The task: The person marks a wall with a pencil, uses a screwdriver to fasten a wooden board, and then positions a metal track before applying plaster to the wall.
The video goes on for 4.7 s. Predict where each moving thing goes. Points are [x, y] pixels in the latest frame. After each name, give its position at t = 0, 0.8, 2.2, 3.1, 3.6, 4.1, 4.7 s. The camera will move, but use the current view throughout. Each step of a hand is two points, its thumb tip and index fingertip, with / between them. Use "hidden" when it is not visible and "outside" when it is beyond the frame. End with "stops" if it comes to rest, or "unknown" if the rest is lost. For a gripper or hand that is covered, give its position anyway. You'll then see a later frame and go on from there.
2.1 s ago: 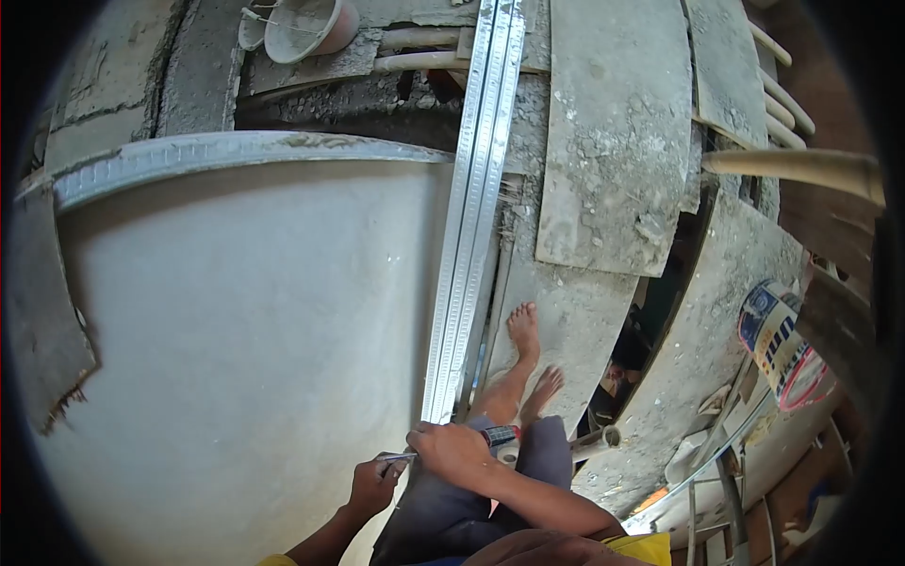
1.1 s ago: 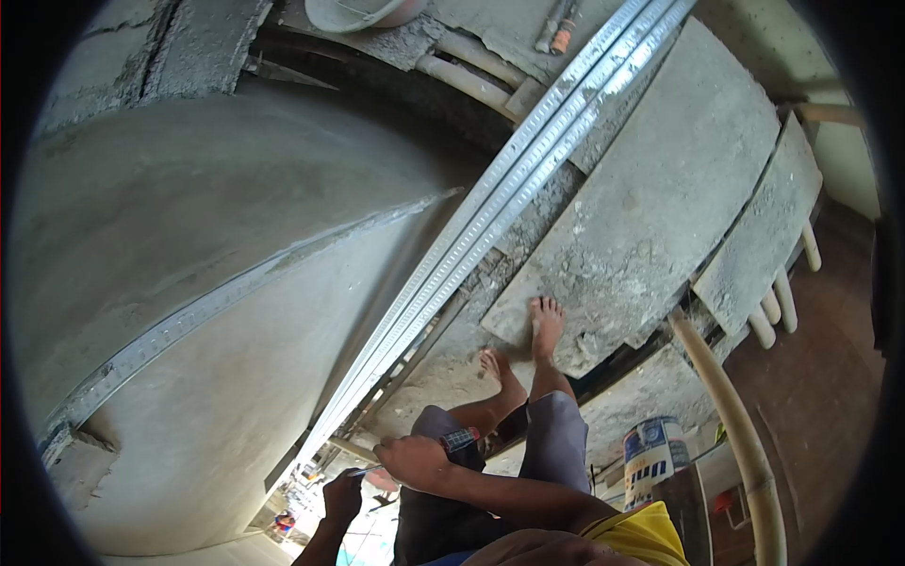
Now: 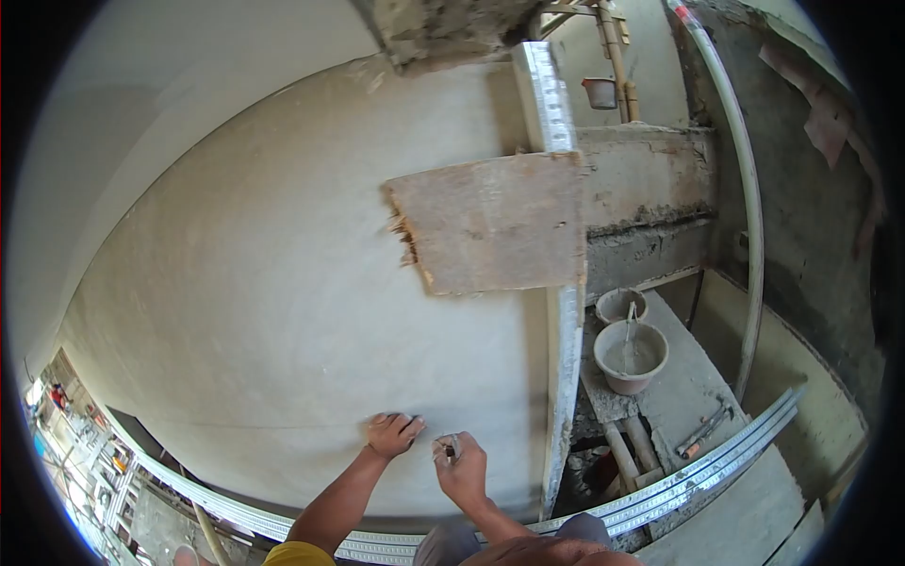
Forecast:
red and black screwdriver: [450, 451] [482, 473] [462, 518] [415, 522] [409, 522] [400, 522] [428, 510]
thin string: [346, 427] [445, 476] [427, 505] [388, 513] [378, 515] [376, 517] [394, 515]
left hand: [421, 421]/[424, 418] [425, 490]/[429, 486] [424, 508]/[422, 505] [384, 517]/[382, 514] [369, 519]/[372, 515] [366, 513]/[367, 512] [371, 524]/[371, 526]
right hand: [435, 445]/[439, 445] [472, 467]/[470, 465] [439, 507]/[434, 503] [403, 522]/[397, 512] [387, 513]/[387, 511] [386, 518]/[385, 516] [419, 508]/[416, 505]

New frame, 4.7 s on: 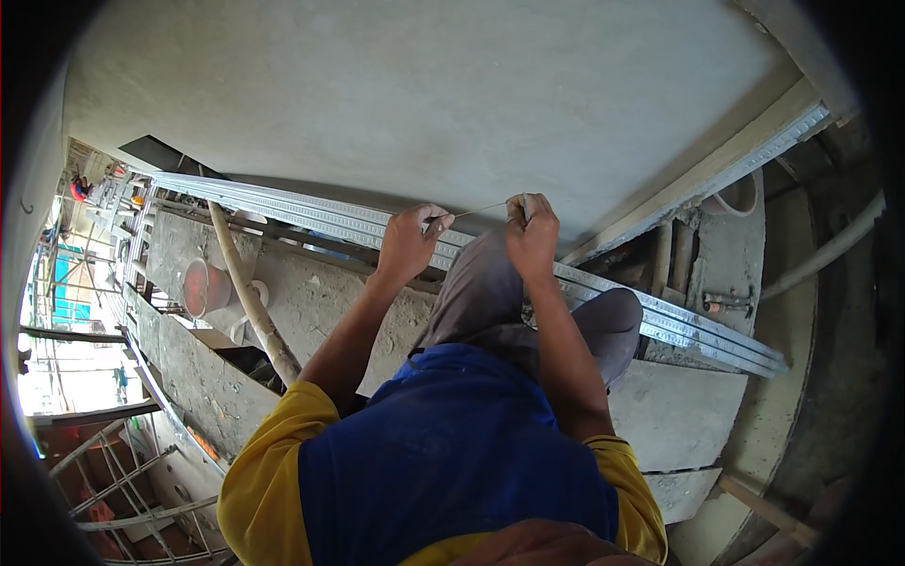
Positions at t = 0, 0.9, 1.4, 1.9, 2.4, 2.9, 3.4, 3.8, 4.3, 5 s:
red and black screwdriver: [526, 215] [498, 241] [513, 246] [506, 245] [505, 245] [500, 245] [498, 241] [489, 240] [482, 241] [494, 241]
thin string: [479, 209] [472, 218] [475, 226] [470, 226] stops
left hand: [446, 216]/[442, 218] [460, 209]/[466, 210] [470, 233]/[464, 229] [466, 232]/[463, 235] [459, 227]/[457, 222] [456, 219]/[452, 219] [458, 224]/[452, 224] [461, 225]/[457, 227] [460, 226]/[455, 228] [462, 226]/[452, 241]
right hand: [515, 208]/[513, 203] [486, 236]/[485, 230] [492, 228]/[487, 225] [482, 232]/[480, 227] [485, 229]/[484, 224] [477, 235]/[474, 231] [485, 230]/[485, 223] [476, 232]/[476, 226] [474, 240]/[474, 228] [475, 240]/[477, 234]

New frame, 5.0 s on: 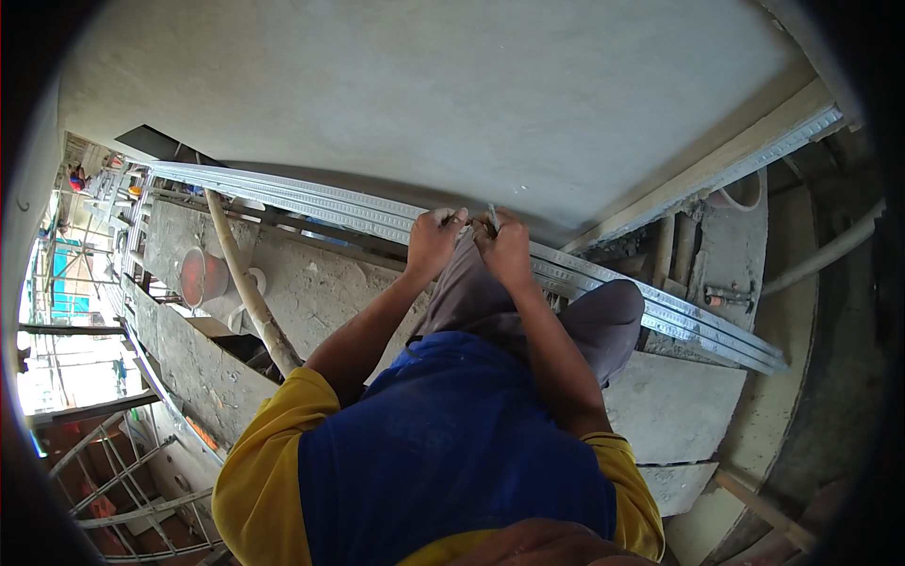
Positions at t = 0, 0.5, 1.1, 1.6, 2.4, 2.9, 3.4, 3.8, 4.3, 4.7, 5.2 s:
red and black screwdriver: [496, 228] [495, 230] [489, 235] [487, 235] [486, 235] [485, 235] [509, 242] [510, 257] [513, 258] [520, 259] [520, 259]
thin string: [471, 219] [471, 220] [472, 220] [470, 220] [468, 220] [467, 219] [477, 228] [482, 231] [487, 232] stops
left hand: [464, 212]/[454, 227] [467, 213]/[453, 234] [465, 214]/[452, 234] [465, 213]/[453, 234] [465, 215]/[452, 230] [465, 218]/[450, 232] [470, 223]/[456, 232] [476, 234]/[471, 230] [478, 236]/[474, 232] [477, 243]/[473, 235] [481, 245]/[475, 240]
right hand: [477, 227]/[479, 221] [478, 230]/[480, 225] [474, 235]/[481, 222] [477, 235]/[479, 223] [477, 236]/[476, 223] [477, 236]/[478, 224] [489, 232]/[492, 229] [491, 234]/[491, 233] [496, 234]/[494, 235] [498, 234]/[496, 230] [499, 239]/[495, 238]

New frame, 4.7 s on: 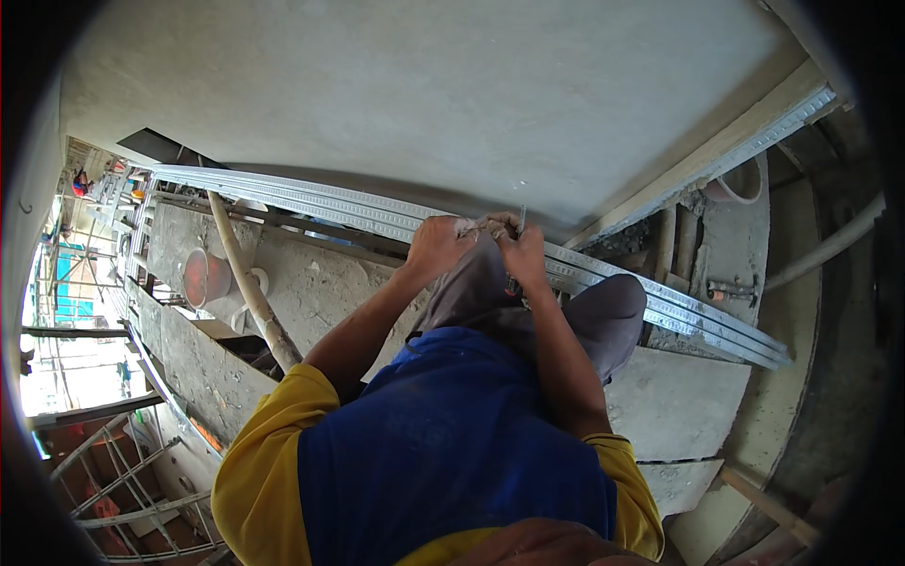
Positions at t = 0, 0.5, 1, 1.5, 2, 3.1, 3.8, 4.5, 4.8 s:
red and black screwdriver: [518, 252] [518, 252] [510, 265] [546, 251] [590, 248] [564, 276] [573, 279] [543, 299] [577, 268]
thin string: [482, 226] [486, 232] [489, 232] [494, 240] [523, 230] [534, 263] hidden hidden hidden
left hand: [474, 236]/[471, 229] [478, 239]/[473, 233] [483, 240]/[474, 238] [465, 240]/[460, 236] [472, 218]/[473, 216] [476, 227]/[471, 229] [480, 227]/[471, 220] [534, 228]/[536, 223] [566, 162]/[567, 153]
right hand: [495, 227]/[493, 223] [497, 232]/[492, 231] [499, 229]/[495, 235] [536, 238]/[537, 242] [582, 237]/[584, 242] [562, 274]/[563, 277] [564, 277]/[563, 282] [519, 308]/[525, 292] [559, 295]/[580, 258]

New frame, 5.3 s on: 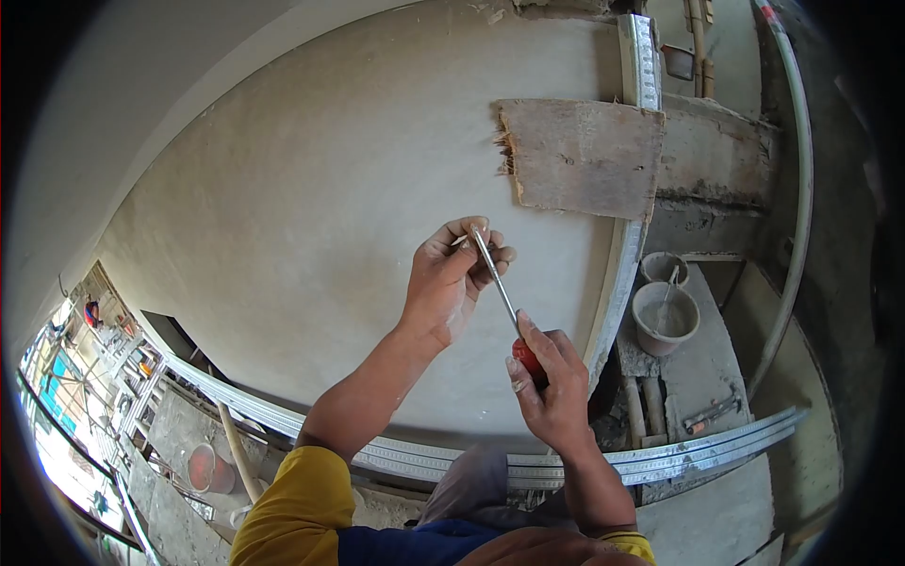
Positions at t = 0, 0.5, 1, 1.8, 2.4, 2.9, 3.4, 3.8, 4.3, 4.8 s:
red and black screwdriver: [518, 328] [509, 316] [509, 302] [510, 297] [518, 242] [519, 123] [491, 107] [487, 111] stops
small screw: [472, 226] [455, 210] [448, 204] [456, 194] [486, 128] hidden hidden hidden hidden hidden
left hand: [479, 231]/[484, 225] [449, 199]/[455, 200] [443, 191]/[451, 189] [451, 184]/[453, 179] [486, 115]/[459, 109] [507, 3]/[509, 7] [482, 7]/[485, 5] [470, 11]/[459, 23] [475, 2]/[453, 22] [475, 3]/[453, 23]
right hand: [514, 363]/[520, 313] [508, 351]/[513, 301] [512, 334]/[510, 289] [510, 328]/[512, 280] [514, 279]/[536, 242] [501, 158]/[527, 128] [484, 135]/[504, 110] [480, 136]/[505, 103] [470, 139]/[495, 114] [474, 133]/[485, 121]

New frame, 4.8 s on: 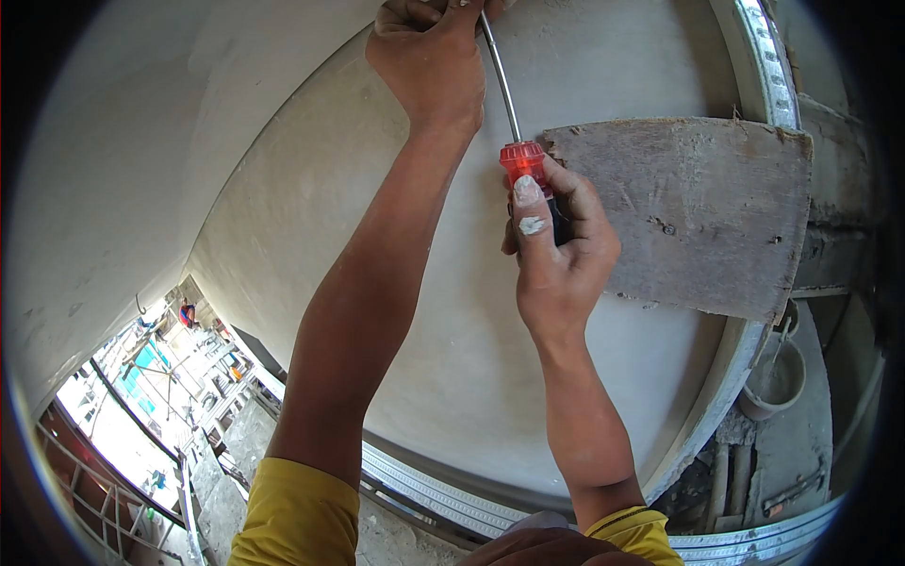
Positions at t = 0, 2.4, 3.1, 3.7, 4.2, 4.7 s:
red and black screwdriver: [519, 144] [523, 141] [502, 145] [504, 145] [494, 145] [490, 148]
left hand: outside/[441, 22] outside/[417, 28] outside/[429, 24] outside/[425, 21] stops
right hand: [505, 193]/[527, 168] [510, 185]/[540, 162] [483, 178]/[510, 174] [490, 179]/[524, 154] [466, 196]/[515, 166] [510, 188]/[492, 168]

